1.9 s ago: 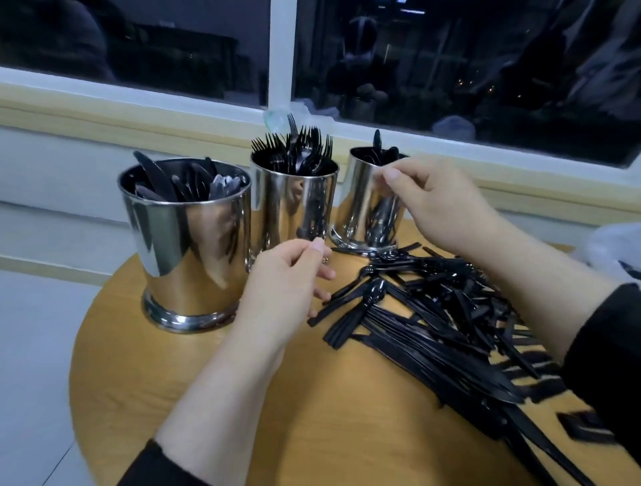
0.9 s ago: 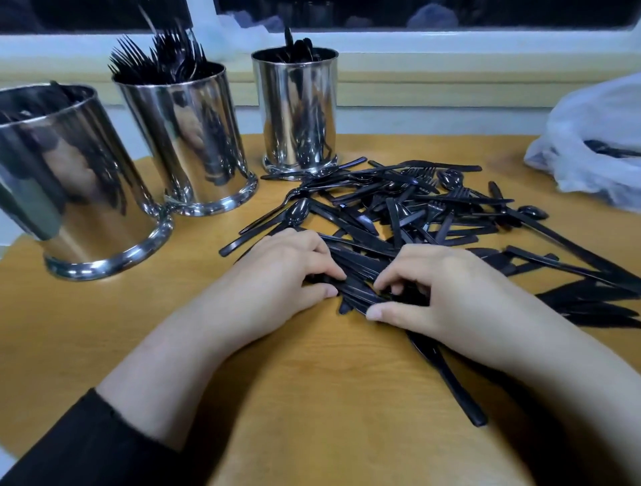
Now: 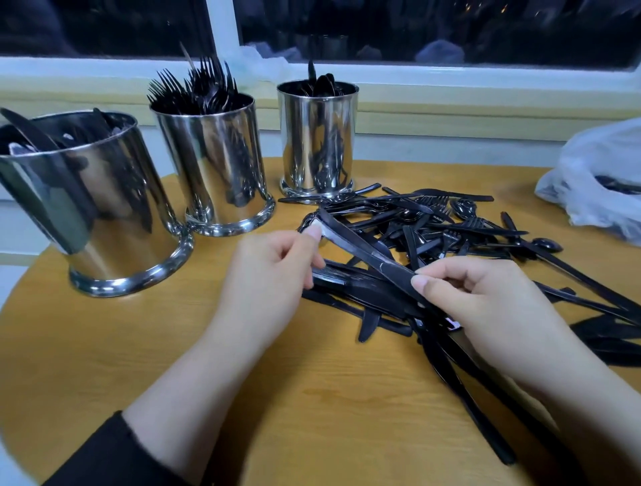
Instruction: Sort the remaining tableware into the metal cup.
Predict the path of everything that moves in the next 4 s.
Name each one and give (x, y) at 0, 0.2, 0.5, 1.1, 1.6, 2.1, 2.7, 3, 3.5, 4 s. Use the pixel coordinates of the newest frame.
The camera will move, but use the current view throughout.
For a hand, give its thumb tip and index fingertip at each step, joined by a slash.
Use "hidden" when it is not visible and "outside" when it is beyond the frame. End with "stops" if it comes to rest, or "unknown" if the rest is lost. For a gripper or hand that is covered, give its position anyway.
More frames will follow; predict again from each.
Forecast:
bunch of black plastic knives: (369, 256) (360, 257) (355, 260) (376, 273) (333, 233) (258, 208) (269, 212) (277, 201) stops
left hand: (312, 223)/(319, 270) (342, 236)/(343, 291) (328, 234)/(316, 272) (344, 275)/(345, 265) (338, 235)/(348, 270) (264, 213)/(285, 226) (266, 226)/(287, 231) (265, 216)/(286, 237) (276, 214)/(281, 244) (273, 216)/(282, 243)
right hand: (415, 274)/(410, 292) (401, 272)/(397, 293) (398, 277)/(394, 296) (408, 270)/(398, 285) (399, 278)/(389, 273) (365, 289)/(364, 278) (371, 271)/(361, 275) (370, 265)/(370, 270) (366, 277)/(369, 276) (371, 278)/(365, 282)

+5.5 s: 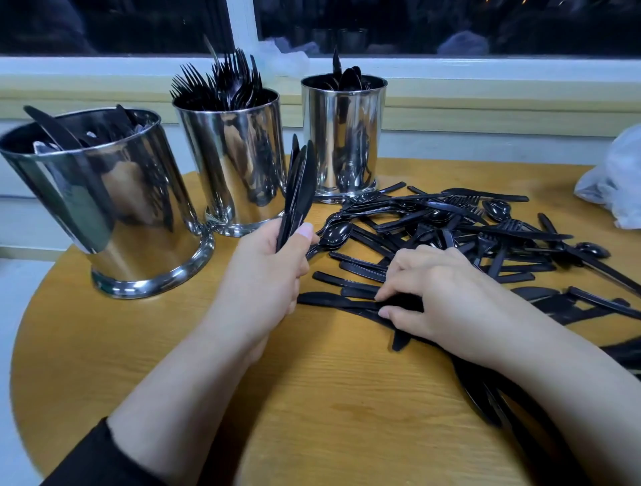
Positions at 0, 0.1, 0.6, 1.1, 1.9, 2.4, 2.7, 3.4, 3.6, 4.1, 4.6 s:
bunch of black plastic knives: (296, 200) (297, 200) (305, 202) (298, 195) (327, 214) (331, 220) (332, 219) (392, 233) (393, 230) (363, 217) (388, 219)
black plastic knife: hidden hidden hidden hidden (464, 364) (464, 364) (464, 364) (474, 379) (456, 375) (419, 337) (459, 246)
left hand: (302, 223)/(315, 239) (303, 224)/(316, 239) (310, 225)/(323, 243) (297, 217)/(316, 239) (328, 238)/(327, 262) (331, 242)/(335, 263) (330, 241)/(336, 262) (392, 260)/(371, 287) (391, 256)/(376, 282) (365, 237)/(361, 262) (387, 249)/(400, 271)
right hand: (375, 306)/(368, 297) (376, 302)/(373, 303) (375, 299)/(369, 289) (385, 280)/(384, 287) (423, 270)/(403, 272) (397, 332)/(381, 324) (409, 293)/(393, 297) (460, 357)/(431, 347) (448, 356)/(422, 349) (422, 322)/(403, 321) (457, 239)/(452, 245)

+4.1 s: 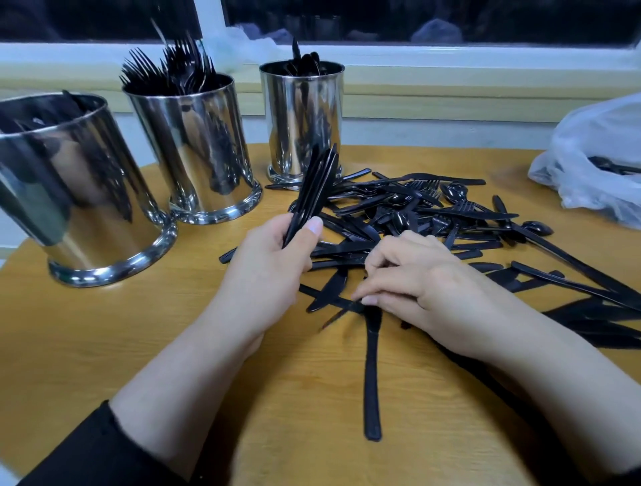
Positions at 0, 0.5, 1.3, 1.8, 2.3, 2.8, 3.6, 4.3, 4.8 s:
bunch of black plastic knives: (311, 198) (332, 199) (317, 210) (321, 210) (319, 207) (309, 205) (370, 224) (373, 223) (377, 232)
black plastic knife: (353, 306) (386, 219) hidden hidden hidden hidden hidden hidden hidden
black plastic knife: (372, 366) (372, 366) (369, 360) (404, 347) (372, 303) (427, 293) hidden hidden hidden
black plastic knife: (481, 376) (481, 376) (481, 376) (481, 376) (481, 376) (481, 376) (481, 376) (535, 350) (423, 247)
left hand: (313, 217)/(313, 243) (332, 227)/(345, 248) (325, 228)/(338, 240) (326, 229)/(341, 239) (323, 228)/(337, 241) (320, 221)/(330, 237) (383, 243)/(390, 258) (385, 247)/(385, 266) (395, 247)/(406, 271)
right hand: (365, 294)/(351, 296) (396, 216)/(391, 221) (343, 329)/(389, 333) (382, 321)/(403, 322) (383, 307)/(403, 311) (410, 266)/(418, 286) (441, 300)/(469, 304) (427, 306)/(453, 313) (419, 205)/(432, 232)

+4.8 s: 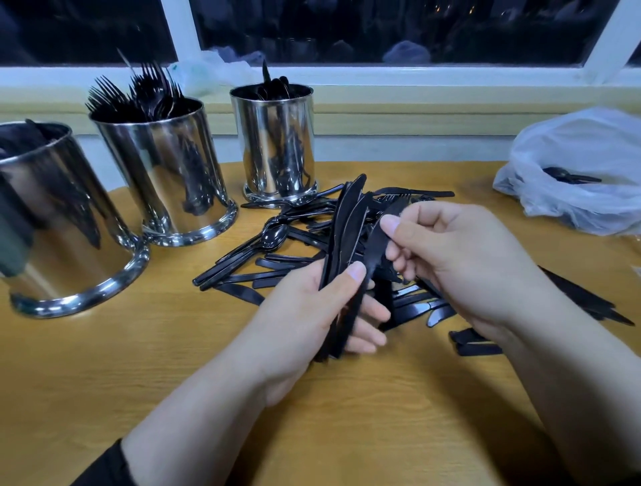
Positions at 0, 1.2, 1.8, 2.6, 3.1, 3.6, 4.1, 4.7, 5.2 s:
bunch of black plastic knives: (343, 251) (352, 262) (302, 210) outside outside hidden hidden hidden hidden
bunch of black plastic spoons: hidden hidden hidden (248, 249) (248, 249) (248, 249) (268, 235) (274, 234) (338, 170)
left hand: (360, 264)/(373, 286) (375, 313)/(380, 325) (281, 239)/(288, 282) outside (23, 214)/(62, 234) (282, 271)/(290, 286) (258, 239)/(248, 228) (269, 235)/(269, 234) (329, 181)/(328, 207)
right hand: (381, 223)/(394, 248) (359, 220)/(350, 245) (330, 166)/(324, 196) outside (102, 94)/(132, 145) (387, 250)/(370, 266) (374, 273)/(357, 266) (365, 288)/(347, 277) (412, 150)/(407, 172)

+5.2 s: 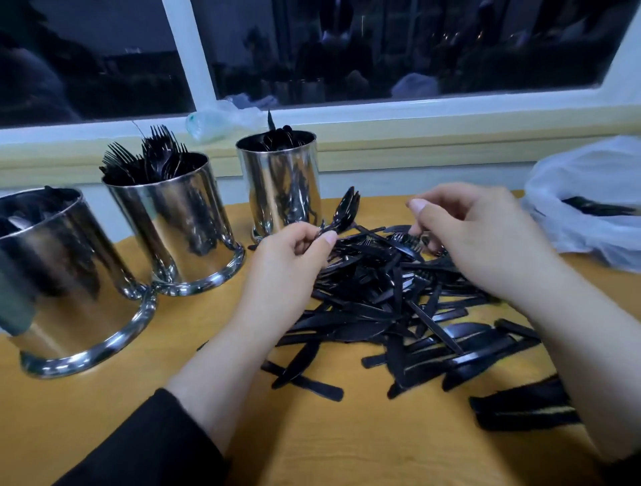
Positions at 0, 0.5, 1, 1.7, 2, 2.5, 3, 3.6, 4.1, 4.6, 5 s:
bunch of black plastic spoons: (339, 220) (268, 217) (241, 214) (246, 214) (270, 230) (274, 234) (288, 239) (257, 220) (248, 215) (240, 203) (312, 232)
left hand: (330, 232)/(330, 259) (262, 230)/(270, 253) (239, 227)/(246, 256) (241, 226)/(257, 244) (266, 241)/(279, 254) (269, 247)/(271, 270) (281, 249)/(280, 274) (258, 234)/(269, 250) (241, 224)/(260, 241) (235, 217)/(250, 240) (306, 255)/(315, 272)
right hand: (414, 199)/(409, 222) (354, 230)/(359, 249) (292, 289)/(265, 295) (302, 259)/(286, 256) (290, 255)/(286, 237) (313, 241)/(306, 228) (310, 230)/(309, 223) (339, 212)/(332, 217) (307, 244)/(305, 235) (343, 208)/(328, 212) (350, 253)/(345, 247)

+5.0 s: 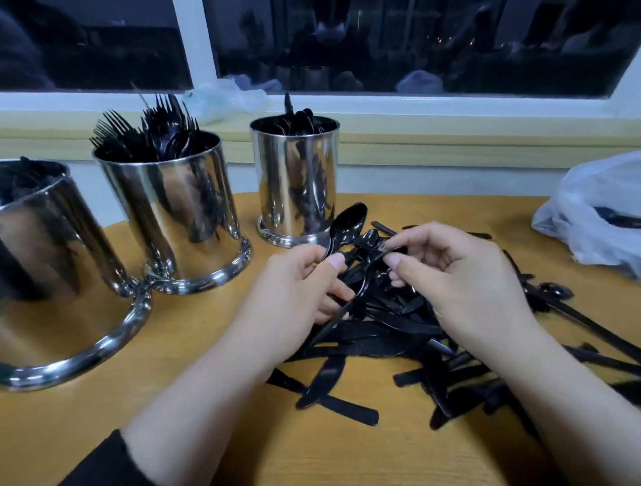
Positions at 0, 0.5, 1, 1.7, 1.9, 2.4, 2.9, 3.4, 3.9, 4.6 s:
bunch of black plastic spoons: (342, 230) (350, 237) (329, 224) (307, 211) (307, 211) (299, 218) (318, 246) (311, 242) (312, 247) (297, 242)
left hand: (335, 256)/(344, 277) (342, 248)/(356, 272) (309, 229)/(321, 267) (291, 218)/(310, 255) (291, 219)/(310, 254) (300, 231)/(315, 257) (335, 249)/(344, 276) (335, 250)/(344, 265) (331, 253)/(340, 271) (319, 245)/(330, 263)
right hand: (388, 258)/(386, 251) (417, 230)/(419, 244) (377, 253)/(364, 243) (352, 265)/(330, 263) (353, 265)/(332, 269) (364, 270)/(338, 261) (356, 280)/(329, 279) (360, 267)/(338, 252) (359, 269)/(346, 276) (346, 298)/(333, 270)

